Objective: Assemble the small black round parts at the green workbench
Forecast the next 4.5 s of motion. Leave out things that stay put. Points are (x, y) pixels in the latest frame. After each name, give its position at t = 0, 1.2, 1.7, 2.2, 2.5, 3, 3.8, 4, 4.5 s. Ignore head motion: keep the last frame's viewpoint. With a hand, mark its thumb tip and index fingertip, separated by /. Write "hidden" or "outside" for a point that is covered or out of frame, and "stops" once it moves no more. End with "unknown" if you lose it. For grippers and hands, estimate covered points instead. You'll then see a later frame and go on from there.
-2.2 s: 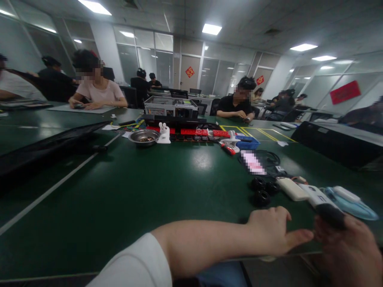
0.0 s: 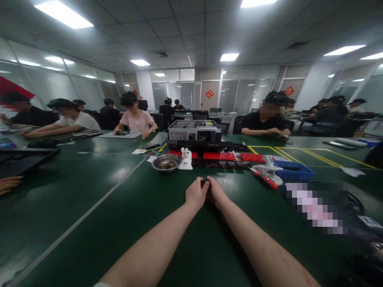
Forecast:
left hand: (207, 181)/(204, 182) (203, 182)/(211, 186) (210, 183)/(211, 178) (207, 180)/(212, 184) (214, 186)/(211, 176) (200, 175)/(202, 191) (203, 177)/(207, 182) stops
right hand: (208, 176)/(203, 185) (210, 183)/(210, 187) (215, 179)/(211, 192) (210, 183)/(211, 184) (214, 180)/(210, 192) (205, 194)/(205, 179) (208, 191)/(208, 177) (213, 183)/(213, 182) (210, 187)/(210, 183)

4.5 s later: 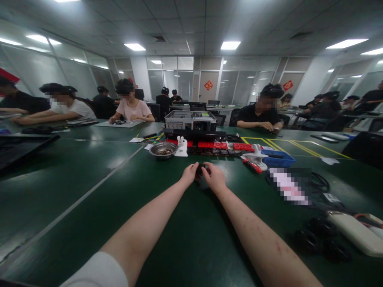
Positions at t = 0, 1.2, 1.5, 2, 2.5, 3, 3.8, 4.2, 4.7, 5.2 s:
left hand: (198, 163)/(201, 168) (197, 162)/(201, 166) (209, 174)/(206, 170) (194, 160)/(198, 164) (204, 167)/(202, 169) (206, 171)/(204, 169) (201, 165)/(202, 167) (209, 175)/(207, 169) (201, 165)/(201, 167) (203, 166)/(204, 170)
right hand: (203, 169)/(202, 166) (205, 168)/(206, 160) (209, 165)/(208, 176) (198, 173)/(200, 162) (207, 166)/(205, 173) (206, 166)/(205, 171) (206, 168)/(207, 160) (209, 165)/(207, 173) (205, 168)/(205, 164) (206, 167)/(205, 166)

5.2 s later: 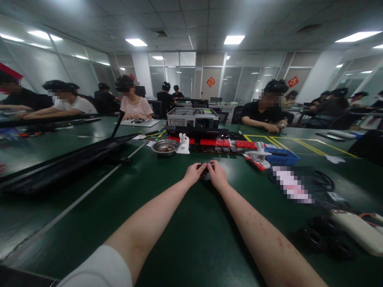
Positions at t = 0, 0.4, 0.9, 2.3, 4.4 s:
small black round wheel: (205, 170) (202, 168) (205, 169) (198, 164) (201, 166)
left hand: (206, 164)/(206, 167) (201, 160)/(203, 164) (208, 167)/(206, 166) (196, 159)/(197, 161) (200, 162)/(200, 163)
right hand: (208, 164)/(208, 163) (206, 166)/(210, 155) (209, 164)/(208, 168) (207, 164)/(206, 168) (225, 154)/(212, 158)

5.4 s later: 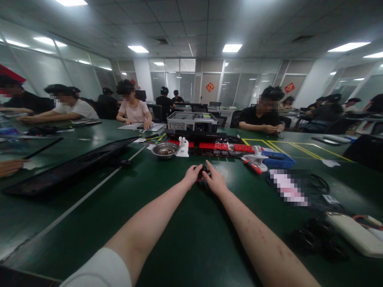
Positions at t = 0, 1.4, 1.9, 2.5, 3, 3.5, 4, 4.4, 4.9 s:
right hand: (206, 171)/(207, 162) (207, 169)/(206, 178) (203, 174)/(205, 165) (205, 171)/(205, 174) (207, 169)/(206, 177) (206, 170)/(205, 174) stops

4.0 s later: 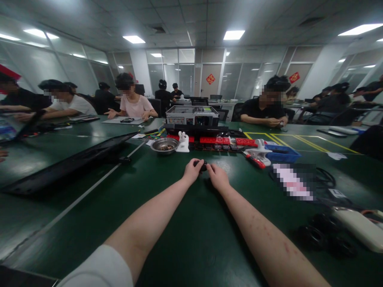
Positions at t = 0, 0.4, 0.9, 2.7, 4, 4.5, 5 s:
right hand: (207, 165)/(207, 170) (207, 166)/(206, 172) (209, 164)/(206, 169) (208, 165)/(206, 169) (206, 169)/(204, 160) (208, 164)/(206, 172) (205, 169)/(204, 160)

